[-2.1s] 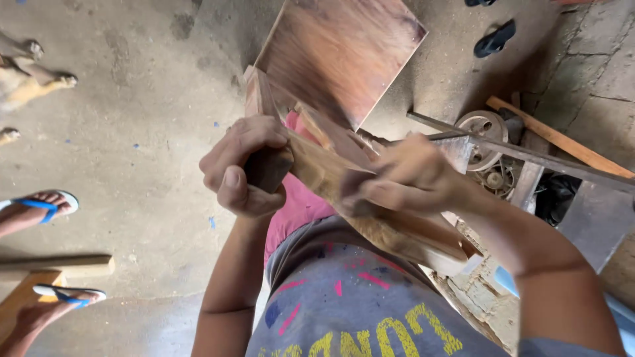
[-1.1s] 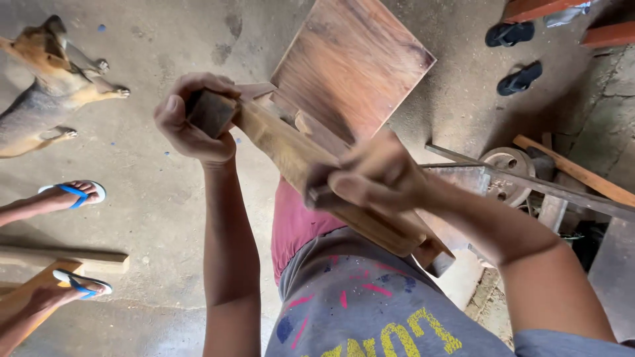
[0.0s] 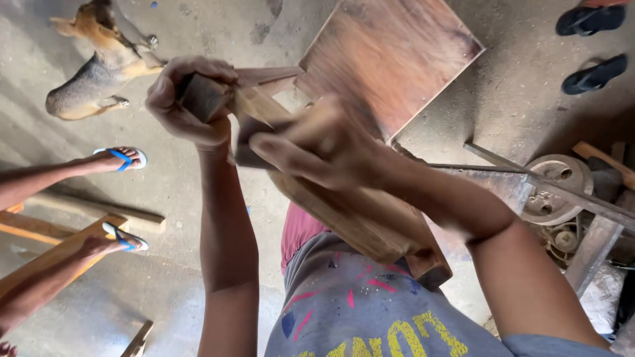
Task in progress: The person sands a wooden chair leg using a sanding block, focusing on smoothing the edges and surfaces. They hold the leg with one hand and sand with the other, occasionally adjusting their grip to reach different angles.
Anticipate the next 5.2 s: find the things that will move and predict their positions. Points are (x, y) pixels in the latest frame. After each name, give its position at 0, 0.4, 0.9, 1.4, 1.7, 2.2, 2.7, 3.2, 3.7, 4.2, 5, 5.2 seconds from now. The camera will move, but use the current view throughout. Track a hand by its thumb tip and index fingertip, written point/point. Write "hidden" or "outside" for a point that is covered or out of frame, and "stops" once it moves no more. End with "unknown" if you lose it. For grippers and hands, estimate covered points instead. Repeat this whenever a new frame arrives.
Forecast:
wooden chair: (342, 104) (341, 100) (351, 106) (339, 92) (343, 109) (359, 117) (308, 130) (255, 112) (222, 152) (218, 163) (219, 163) (215, 159)
folded dark sandpaper: (253, 142) (253, 165) (302, 151) (257, 161) (234, 185) (247, 168) (311, 164) (266, 142) (233, 142) (285, 142) (265, 138) (255, 129)
left hand: (194, 83)/(207, 79) (183, 89)/(198, 74) (213, 99)/(166, 79) (175, 99)/(185, 86) (205, 90)/(166, 81) (218, 104)/(172, 83) (166, 86)/(216, 83) (158, 83)/(218, 77) (163, 90)/(212, 82) (166, 96)/(207, 86) (172, 96)/(214, 88) (177, 91)/(214, 91)
right hand: (263, 144)/(310, 165) (260, 178)/(299, 188) (307, 157)/(312, 175) (273, 168)/(289, 186) (246, 193)/(280, 186) (263, 174)/(295, 174) (315, 159)/(324, 169) (260, 140)/(300, 159) (227, 139)/(265, 153) (275, 144)/(325, 162) (250, 136)/(300, 142) (249, 130)/(290, 143)

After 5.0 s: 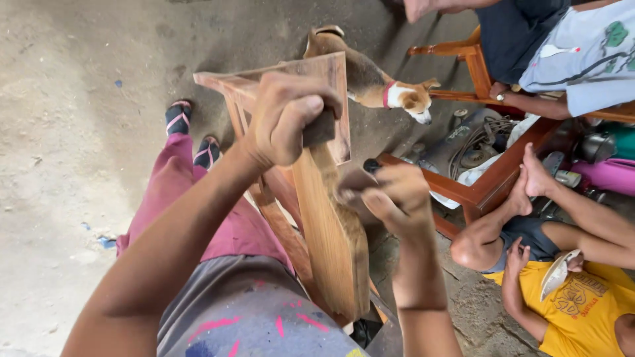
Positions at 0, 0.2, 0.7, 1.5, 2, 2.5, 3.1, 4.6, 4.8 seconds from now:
wooden chair: (296, 183) (292, 177) (299, 173) (362, 169) (355, 200) (356, 202) (343, 192) (355, 180) (363, 188)
folded dark sandpaper: (354, 188) (326, 167) (340, 180) (375, 202) (353, 134) (367, 143) (393, 167) (393, 219) (387, 231)
left hand: (317, 104)/(339, 121) (322, 102)/(341, 125) (320, 100)/(339, 123) (316, 95)/(330, 117) (304, 79)/(320, 92) (300, 84)/(315, 61) (304, 75)/(320, 79) (315, 170)/(293, 136) (331, 198)/(311, 157)
right hand: (359, 185)/(381, 208) (338, 172)/(353, 198) (346, 184)/(371, 213) (388, 195)/(357, 213) (365, 141)/(355, 172) (372, 150)/(361, 165) (401, 182)/(366, 191) (399, 241)/(377, 231) (401, 237)/(371, 229)

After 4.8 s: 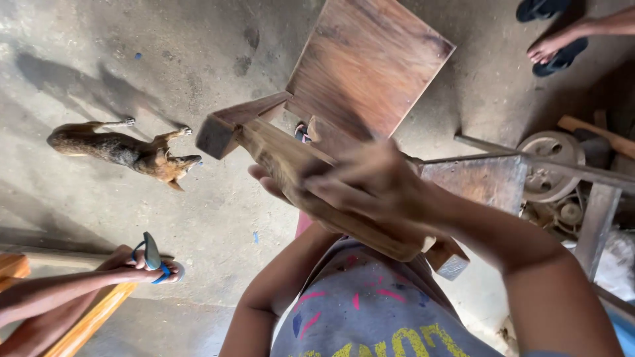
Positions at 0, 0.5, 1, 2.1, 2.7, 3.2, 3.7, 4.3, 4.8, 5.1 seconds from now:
wooden chair: (332, 137) (379, 152) (388, 192) (373, 136) (370, 135) (370, 132) (377, 139) (378, 126) stops
folded dark sandpaper: (313, 185) (283, 175) (435, 216) (472, 250) (440, 219) (440, 251) (450, 205) (436, 192) (445, 230) (447, 232)
left hand: (286, 177)/(253, 158) (309, 223)/(295, 186) (295, 245)/(300, 188) (373, 275)/(368, 221) (368, 269)/(368, 217) (365, 267)/(365, 219) (368, 262)/(365, 215) (376, 252)/(375, 206) (373, 255)/(373, 210) (368, 257)/(368, 210)
right hand: (318, 187)/(307, 190) (298, 191)/(310, 199) (470, 235)/(430, 225) (500, 248)/(492, 291) (455, 221)/(433, 237) (451, 247)/(429, 258) (453, 210)/(439, 235) (435, 201)/(421, 197) (445, 225)/(428, 226) (452, 229)/(436, 232)

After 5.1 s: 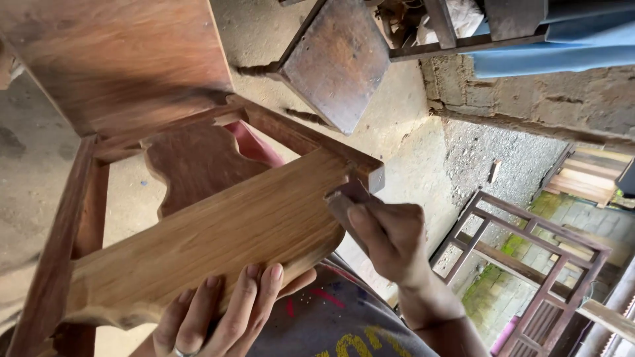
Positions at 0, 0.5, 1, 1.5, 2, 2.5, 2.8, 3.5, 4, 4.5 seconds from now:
wooden chair: (198, 164) (203, 160) (191, 163) (177, 157) (175, 158) (190, 159) (205, 159) (203, 157) (209, 155) (198, 150)
folded dark sandpaper: (347, 203) (338, 163) (336, 187) (329, 172) (318, 156) (345, 185) (347, 186) (353, 186) (316, 160) (357, 181)
left hand: (314, 272)/(273, 263) (316, 274)/(275, 264) (320, 275)/(277, 264) (319, 278)/(276, 266) (322, 282)/(276, 269) (318, 287)/(275, 276) (315, 290)/(273, 280) (317, 284)/(276, 274) stops
right hand: (349, 201)/(340, 206) (342, 172)/(352, 187) (330, 195)/(320, 191) (326, 174)/(315, 173) (325, 161)/(323, 179) (347, 181)/(342, 195) (357, 186)/(344, 188) (361, 181)/(372, 207) (335, 163)/(302, 169) (355, 189)/(342, 185)

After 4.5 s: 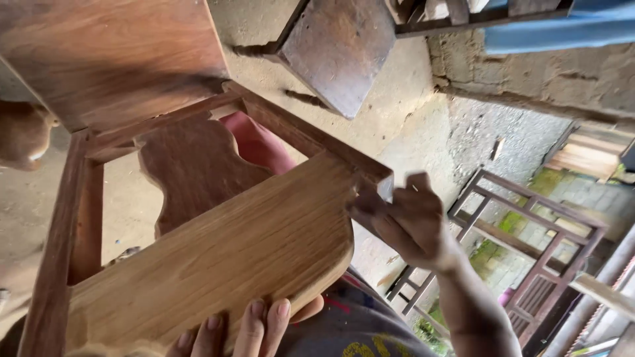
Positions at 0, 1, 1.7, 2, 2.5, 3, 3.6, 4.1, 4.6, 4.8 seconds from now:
wooden chair: (193, 169) (193, 176) (222, 179) (204, 180) (199, 183) (206, 180) (253, 181) (260, 200) (259, 203) (247, 210)
folded dark sandpaper: (365, 201) (335, 162) (333, 151) (347, 164) (351, 167) (358, 199) (372, 206) (366, 183) (376, 189) (340, 152)
left hand: (320, 305)/(279, 305) (322, 308)/(281, 307) (319, 303)/(276, 304) (324, 306)/(283, 299) (321, 307)/(280, 304) (317, 306)/(277, 306) (294, 298)/(260, 297) (301, 291)/(267, 288) (307, 289)/(272, 289) (310, 288)/(278, 292)
right hand: (363, 210)/(349, 204) (351, 171)/(338, 172) (338, 165)/(322, 154) (359, 171)/(346, 176) (352, 168)/(336, 158) (363, 202)/(349, 203) (385, 211)/(378, 234) (380, 199)/(353, 183) (367, 199)/(359, 195) (342, 160)/(345, 172)

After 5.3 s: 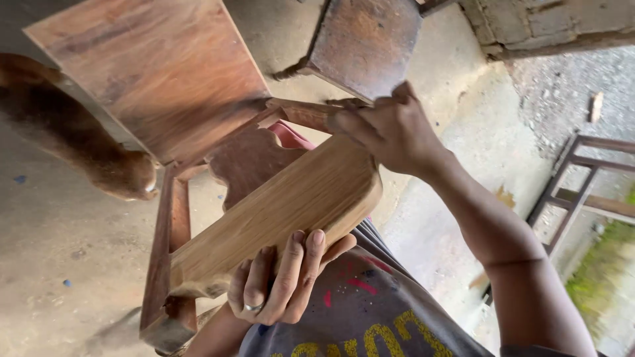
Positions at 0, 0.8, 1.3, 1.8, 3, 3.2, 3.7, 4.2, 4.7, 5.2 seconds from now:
wooden chair: (248, 164) (208, 152) (257, 154) (379, 141) (294, 131) (296, 132) (294, 119) (291, 116) (289, 116) (292, 100)
folded dark sandpaper: (344, 116) (359, 145) (372, 49) (400, 203) (383, 147) (372, 139) (380, 145) (377, 151) (342, 198) (352, 166)
left hand: (353, 242)/(317, 234) (351, 245)/(308, 236) (340, 242)/(302, 234) (458, 259)/(399, 223) (385, 144)/(386, 161) (375, 136)/(381, 149) (388, 145)/(396, 153) (379, 151)/(383, 163) (368, 172)/(382, 187) (362, 183)/(391, 199)
right hand: (349, 122)/(368, 141) (353, 143)/(360, 158) (376, 50)/(388, 87) (427, 190)/(400, 208) (373, 138)/(348, 126) (380, 145)/(354, 132) (386, 145)/(354, 134) (383, 146)/(352, 132) (382, 141)/(360, 124) (379, 139)/(362, 119)

